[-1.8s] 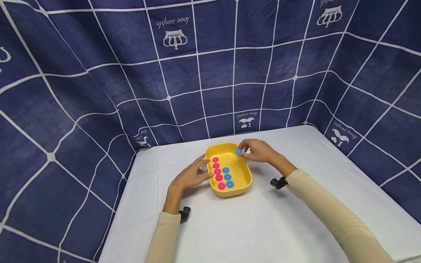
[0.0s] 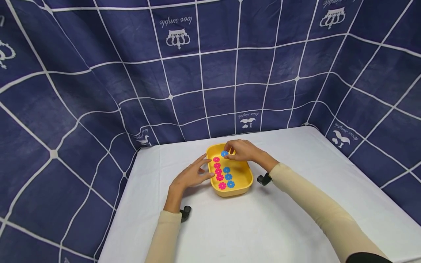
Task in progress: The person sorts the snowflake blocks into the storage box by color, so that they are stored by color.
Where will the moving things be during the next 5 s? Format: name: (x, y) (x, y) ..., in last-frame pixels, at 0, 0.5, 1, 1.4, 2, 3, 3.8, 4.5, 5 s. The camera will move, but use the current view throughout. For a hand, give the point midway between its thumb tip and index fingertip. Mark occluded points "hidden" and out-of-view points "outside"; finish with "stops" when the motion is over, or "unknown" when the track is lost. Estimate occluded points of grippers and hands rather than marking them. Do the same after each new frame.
blue snowflake block: (224, 153) (225, 156) (224, 160) (224, 161) (224, 163) stops
right hand: (223, 156) (223, 159) (222, 162) (222, 163) (222, 165) (222, 166) (221, 164) (217, 156) (220, 153)

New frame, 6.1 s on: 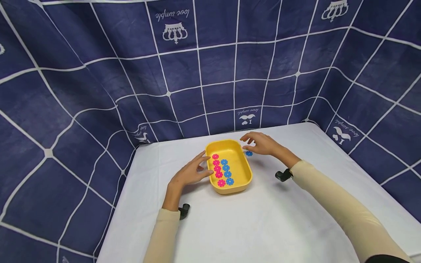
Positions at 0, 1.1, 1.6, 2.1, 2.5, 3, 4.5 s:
right hand: (241, 145) (246, 146) (248, 149) (248, 153) stops

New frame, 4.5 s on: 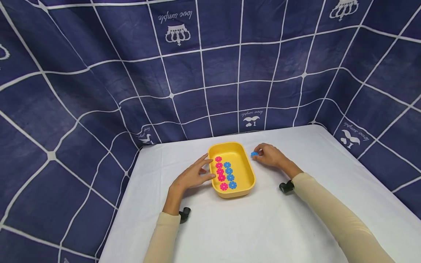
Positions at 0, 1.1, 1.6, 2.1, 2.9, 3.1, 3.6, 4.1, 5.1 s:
blue snowflake block: (254, 154) (254, 147) (253, 144) (252, 144) (242, 145) (239, 145) (233, 146) (228, 146) (223, 147)
right hand: (253, 156) (252, 149) (252, 146) (251, 147) (240, 147) (237, 147) (230, 148) (225, 148) (220, 149)

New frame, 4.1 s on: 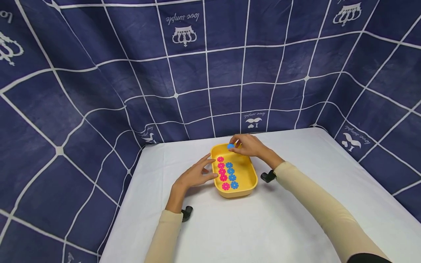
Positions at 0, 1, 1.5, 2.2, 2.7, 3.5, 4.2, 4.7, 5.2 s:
blue snowflake block: (231, 146) (226, 147) (226, 149) (227, 157) stops
right hand: (228, 148) (224, 149) (224, 151) (225, 159) (225, 160) (224, 160) (224, 160) (224, 160) (227, 154)

